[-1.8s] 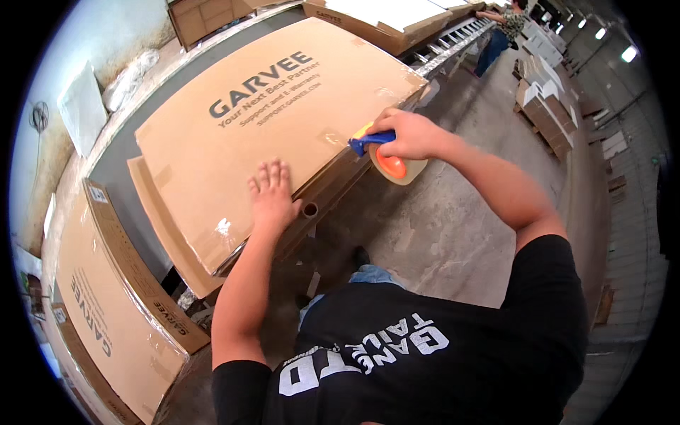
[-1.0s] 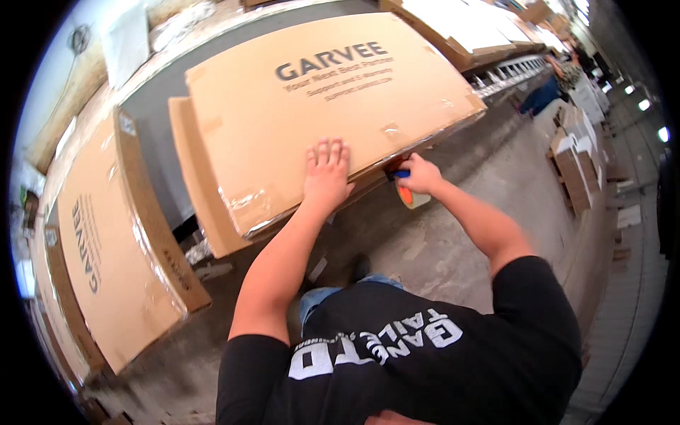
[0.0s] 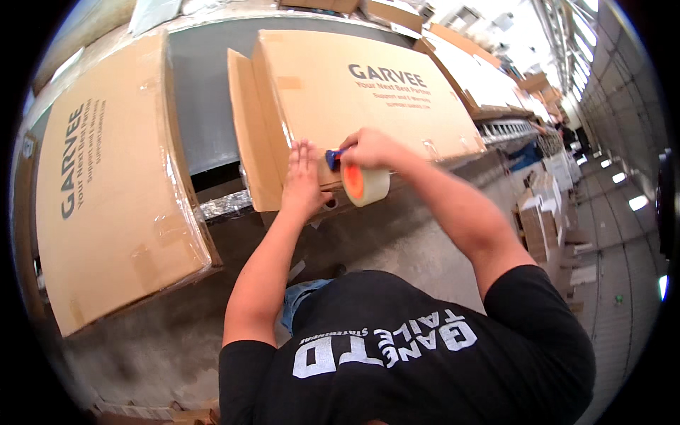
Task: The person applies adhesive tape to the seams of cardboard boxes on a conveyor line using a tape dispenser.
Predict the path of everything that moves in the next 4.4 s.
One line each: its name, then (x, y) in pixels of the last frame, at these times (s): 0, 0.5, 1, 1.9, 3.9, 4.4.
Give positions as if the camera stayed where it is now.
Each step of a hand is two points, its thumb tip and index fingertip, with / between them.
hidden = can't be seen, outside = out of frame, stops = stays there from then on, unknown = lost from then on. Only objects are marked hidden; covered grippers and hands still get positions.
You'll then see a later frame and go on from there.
blue and orange tape dispenser: (357, 177) (336, 234) (384, 231) (414, 215) (458, 154) (474, 149)
large flat GARVEE cardboard box: (364, 103) (364, 103) (364, 103) (364, 103) (382, 114) (462, 112)
left hand: (328, 195)/(310, 144) (316, 202)/(314, 154) (319, 191)/(305, 170) (378, 215)/(381, 232) (287, 188)/(266, 195) (396, 161)/(380, 177)
right hand: (342, 161)/(344, 150) (327, 236)/(333, 229) (393, 249)/(386, 227) (435, 228)/(425, 223) (458, 170)/(452, 163) (478, 161)/(473, 156)

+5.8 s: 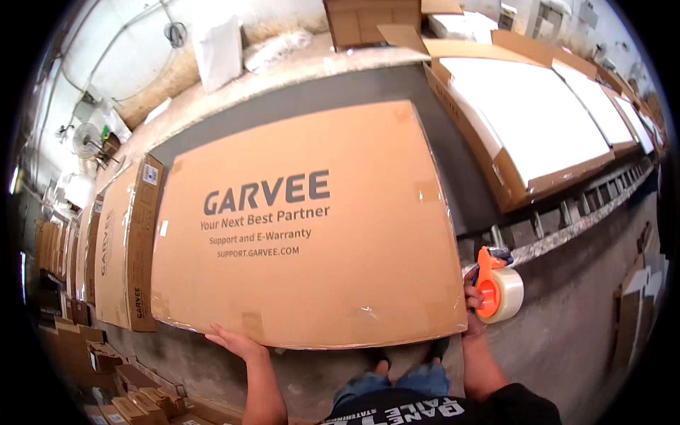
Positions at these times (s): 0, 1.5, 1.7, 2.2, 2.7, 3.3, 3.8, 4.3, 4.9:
blue and orange tape dispenser: (495, 287) (440, 182) (421, 192) (415, 217) (340, 274) (405, 278) (474, 239) (497, 264) (427, 292)
large flat GARVEE cardboard box: (301, 225) (276, 214) (276, 214) (276, 214) (276, 214) (276, 214) (281, 206) (303, 214) (340, 242)
left hand: (210, 321)/(209, 325) (371, 268)/(338, 241) (372, 269)/(338, 243) (368, 270)/(335, 241) (341, 318)/(290, 295) (346, 311)/(327, 281) (399, 215)/(393, 183) (413, 238)/(413, 222) (383, 337)/(382, 296)
right hand: (487, 285)/(476, 273) (439, 184)/(423, 166) (410, 192)/(400, 181) (428, 239)/(419, 230) (338, 282)/(330, 263) (407, 306)/(398, 296) (481, 237)/(471, 218) (509, 263)/(496, 243) (441, 288)/(421, 272)

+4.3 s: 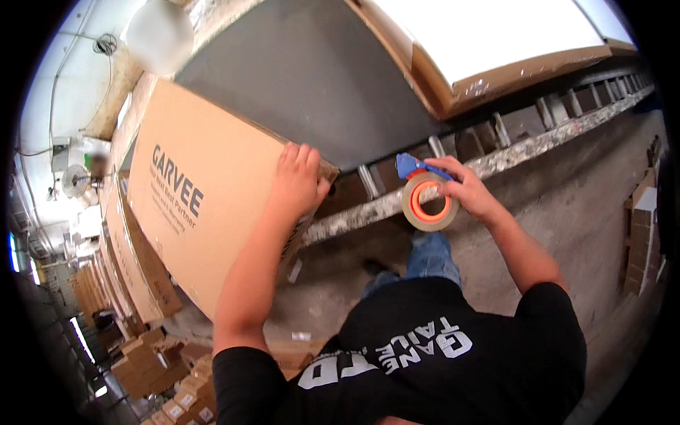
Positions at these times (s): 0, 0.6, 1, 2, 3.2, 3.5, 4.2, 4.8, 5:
blue and orange tape dispenser: (426, 194) (345, 233) (322, 302) (395, 284) (344, 267) (335, 308) (255, 328) (227, 339) (221, 343)
large flat GARVEE cardboard box: (207, 197) (231, 218) (231, 218) hidden (216, 210) stops
left hand: (318, 179)/(312, 164) (314, 281)/(296, 247) (315, 280)/(297, 245) unknown
right hand: (442, 193)/(424, 166) (359, 227)/(337, 212) (335, 315)/(318, 304) (408, 287)/(394, 258) (354, 264)/(338, 244) (347, 316)/(342, 285) (260, 335)/(269, 318) (229, 345)/(236, 332) (223, 351)/(228, 338)

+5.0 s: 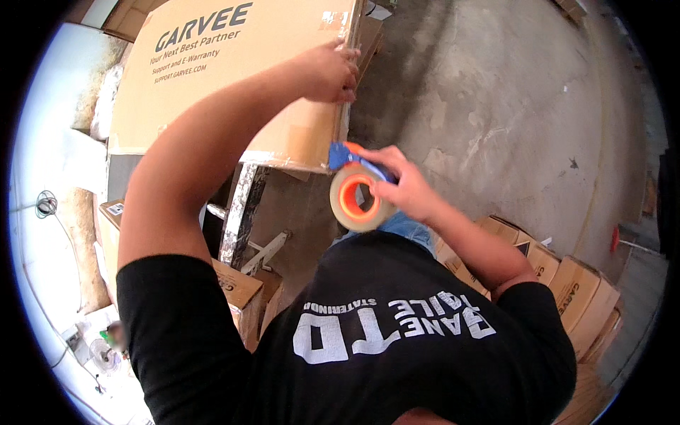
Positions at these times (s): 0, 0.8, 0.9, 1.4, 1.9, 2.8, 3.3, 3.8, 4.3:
blue and orange tape dispenser: (358, 189) (383, 171) (358, 189) (308, 212) (465, 119) outside outside outside outside
large flat GARVEE cardboard box: (234, 69) (234, 69) (234, 69) (234, 69) (234, 69) (234, 59) (209, 58) (216, 70) (221, 55)
left hand: (349, 102)/(346, 91) (314, 169)/(341, 128) (311, 172)/(340, 132) (321, 174)/(340, 140) (202, 206)/(202, 203) (310, 176)/(305, 148) outside (207, 220)/(225, 217) (266, 151)/(267, 160)
right hand: (372, 196)/(361, 160) (397, 180)/(388, 152) (373, 195)/(363, 168) (312, 220)/(300, 198) (481, 127)/(476, 102) outside outside outside outside

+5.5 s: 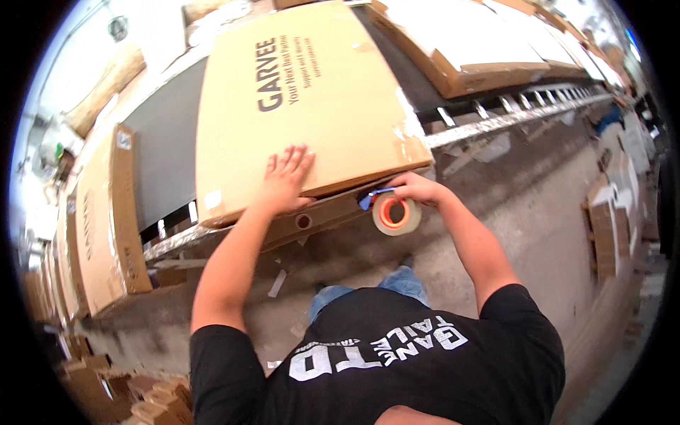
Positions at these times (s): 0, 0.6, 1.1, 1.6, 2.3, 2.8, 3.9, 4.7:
blue and orange tape dispenser: (392, 210) (400, 225) (395, 175) (389, 202) (261, 196) (288, 226) (278, 232) (388, 267)
left hand: (309, 203)/(307, 155) (314, 208)/(323, 168) (325, 207)/(333, 170) (317, 203)/(324, 164) (255, 223)/(237, 171) (256, 223)/(255, 179) (292, 192)/(303, 175) (346, 192)/(353, 152)
right hand: (396, 200)/(385, 196) (408, 223)/(400, 202) (386, 170)/(386, 152) (386, 224)/(388, 211) (252, 195)/(264, 176) (280, 243)/(288, 231) (277, 249)/(281, 238) (403, 273)/(406, 253)

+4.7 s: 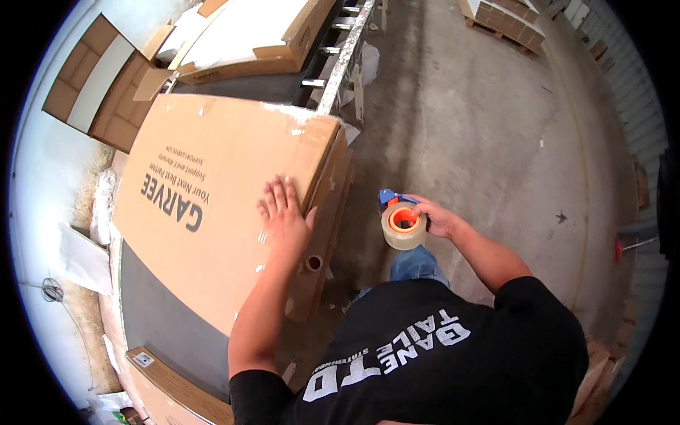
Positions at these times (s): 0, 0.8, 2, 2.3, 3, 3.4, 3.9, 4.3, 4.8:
blue and orange tape dispenser: (401, 220) (379, 147) (354, 170) (317, 230) (269, 378) (232, 346) (284, 349) (212, 343) (358, 322)
left hand: (313, 210)/(284, 180) (334, 153)/(317, 132) (324, 123)/(324, 119) (339, 159)/(340, 152) (288, 285)/(294, 269) (251, 333)/(268, 318) (246, 329)/(259, 310) (245, 326)/(258, 303) (259, 309)/(258, 296)
right hand: (414, 211)/(399, 196) (382, 144)/(358, 146) (365, 167)/(353, 153) (326, 233)/(331, 206) (273, 379)/(270, 351) (232, 346)/(227, 329) (292, 355)/(290, 334) (215, 350)/(206, 335) (368, 323)/(360, 300)

